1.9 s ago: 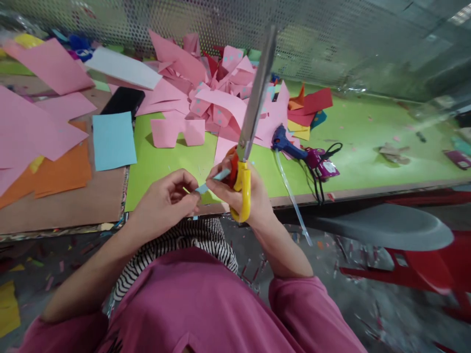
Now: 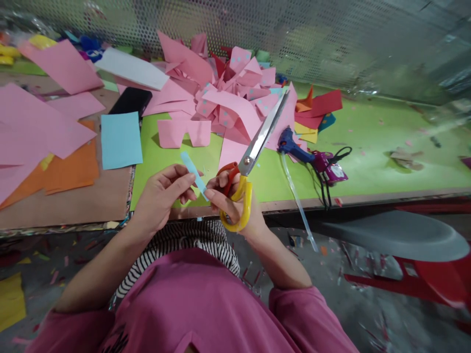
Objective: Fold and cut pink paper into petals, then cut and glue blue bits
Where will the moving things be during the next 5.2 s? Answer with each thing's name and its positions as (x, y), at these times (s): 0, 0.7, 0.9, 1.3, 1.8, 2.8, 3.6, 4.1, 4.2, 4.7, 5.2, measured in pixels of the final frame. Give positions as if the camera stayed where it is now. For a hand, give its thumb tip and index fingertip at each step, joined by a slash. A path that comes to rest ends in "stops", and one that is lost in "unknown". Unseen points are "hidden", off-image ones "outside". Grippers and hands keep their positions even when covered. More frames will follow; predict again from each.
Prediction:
scissors with red and yellow handles: (247, 165) (233, 175) (233, 170) stops
small light blue paper strip: (195, 176) (204, 179) (209, 187) (203, 187) (205, 179) (204, 188) (200, 188) (204, 177) (204, 178) (204, 191) (208, 190)
left hand: (199, 174)/(191, 179) (204, 180)/(203, 180) (204, 184)/(203, 175) (205, 185)/(200, 186) (206, 192)/(203, 189) (207, 191)/(203, 196) (185, 176)/(189, 182) (206, 183)/(200, 179) (212, 190)/(203, 184) (212, 192)/(198, 197) (213, 194)/(205, 193)
right hand: (203, 192)/(223, 186) (221, 180)/(220, 160) (210, 184)/(200, 186) (200, 204)/(193, 204) (201, 186)/(210, 179) (202, 182)/(208, 184) (209, 188)/(213, 193) (214, 179)/(216, 189) (215, 181)/(217, 190) (223, 197)/(212, 199) (211, 197)/(213, 197)

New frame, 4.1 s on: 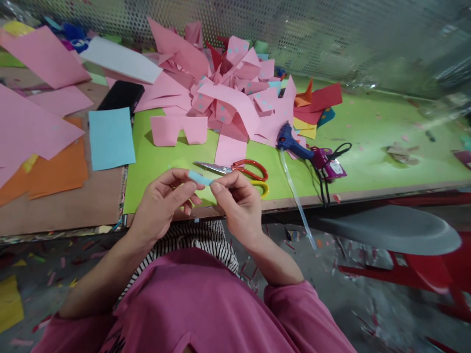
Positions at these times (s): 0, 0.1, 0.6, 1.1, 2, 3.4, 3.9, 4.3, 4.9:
small light blue paper strip: (199, 178) (200, 179) (201, 193) (204, 192) (205, 195) (202, 190) (197, 190) (198, 185) (190, 175)
left hand: (202, 185)/(196, 180) (208, 192)/(199, 186) (209, 195)/(194, 199) (209, 196)/(201, 194) (201, 195)/(203, 200) (201, 196)/(198, 197) (193, 187)/(187, 190) (200, 187)/(192, 185) (191, 173)/(189, 167)
right hand: (210, 181)/(213, 190) (212, 182)/(214, 191) (220, 199)/(209, 201) (207, 200)/(209, 199) (203, 197)/(209, 196) (197, 191)/(202, 190) (199, 190)/(203, 195) (203, 188)/(205, 192) (246, 185)/(237, 169)

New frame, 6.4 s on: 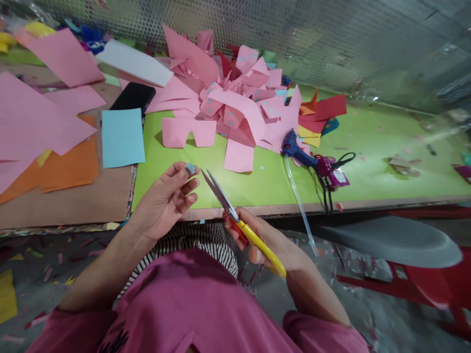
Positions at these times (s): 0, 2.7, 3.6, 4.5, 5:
scissors with red and yellow handles: (235, 216) hidden (235, 192) (237, 169) (232, 194)
small light blue paper strip: (191, 169) (196, 181) (215, 213) (202, 200) (187, 183)
left hand: (194, 166)/(185, 170) (200, 179)/(192, 178) (214, 215)/(211, 196) (207, 207)/(209, 197) (193, 182)/(188, 181)

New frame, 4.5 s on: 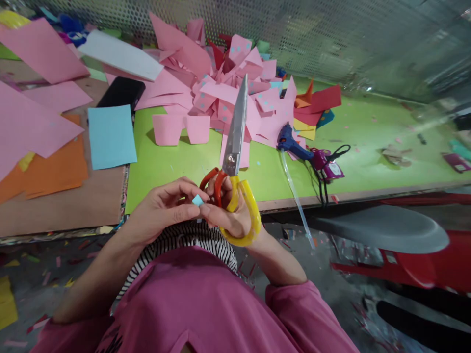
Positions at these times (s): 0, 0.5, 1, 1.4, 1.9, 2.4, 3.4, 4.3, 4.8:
scissors with red and yellow handles: (232, 167) (228, 192) (231, 209) (233, 223) (235, 232) (246, 216) (232, 170) stops
small light blue paper strip: (197, 200) (180, 182) (177, 179) (179, 182) (184, 201) (178, 196) (195, 193) (203, 200) (208, 190)
left hand: (202, 206)/(204, 196) (186, 182)/(181, 180) (182, 181)/(178, 174) (185, 184)/(180, 176) (185, 200)/(190, 179) (182, 197)/(184, 183) (199, 197)/(193, 178) (205, 207)/(203, 184) (208, 194)/(203, 191)
right hand: (194, 208)/(211, 193) (211, 238)/(220, 209) unknown

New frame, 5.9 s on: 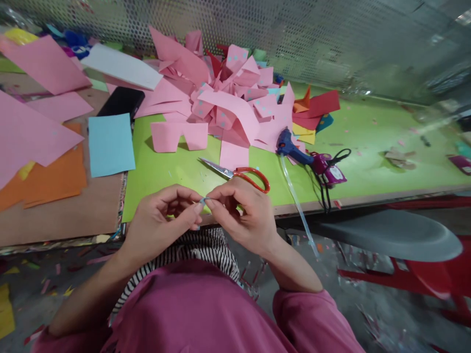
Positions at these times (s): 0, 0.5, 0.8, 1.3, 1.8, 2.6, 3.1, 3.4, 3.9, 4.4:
small light blue paper strip: (202, 201) (198, 202) (195, 202) (200, 213) (202, 202) (204, 204) (204, 205) (204, 206) (202, 199) (202, 200)
left hand: (204, 204)/(198, 204) (199, 203)/(194, 208) (197, 203)/(193, 206) (200, 211)/(194, 215) (203, 205)/(200, 200) (205, 203)/(197, 203) (201, 203)/(198, 205) (205, 204)/(200, 210) (201, 197)/(199, 203) (198, 201)/(203, 204)
right hand: (206, 200)/(208, 202) (209, 205)/(199, 205) (201, 208)/(196, 203) (197, 220)/(196, 206) (204, 200)/(209, 204) (204, 211)/(202, 200) (202, 210)/(203, 201) (205, 207)/(200, 202) (204, 206)/(203, 197) (205, 202)/(206, 204)

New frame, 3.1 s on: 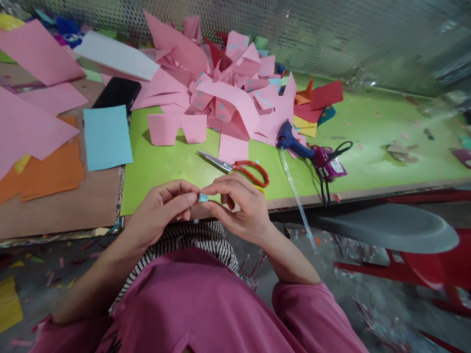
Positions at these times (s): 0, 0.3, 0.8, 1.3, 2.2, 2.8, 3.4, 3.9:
scissors with red and yellow handles: (230, 168) (230, 168) (230, 168) (230, 168) (231, 167) (222, 206) (212, 209) (211, 211)
small light blue paper strip: (203, 197) (203, 198) (201, 192) (201, 193) (179, 175) (160, 161) (165, 162) (160, 164)
left hand: (200, 196)/(197, 197) (204, 197)/(199, 203) (200, 190)/(198, 196) (196, 194)/(202, 197) (181, 175)/(176, 181) (166, 158)/(162, 164) (167, 163)/(164, 166) (159, 165)/(156, 170)
right hand: (201, 202)/(201, 194) (204, 199)/(199, 194) (203, 198)/(202, 190) (204, 194)/(204, 197) (245, 185)/(239, 166) (221, 207)/(209, 230) (238, 232)/(203, 230) (237, 238)/(204, 231)

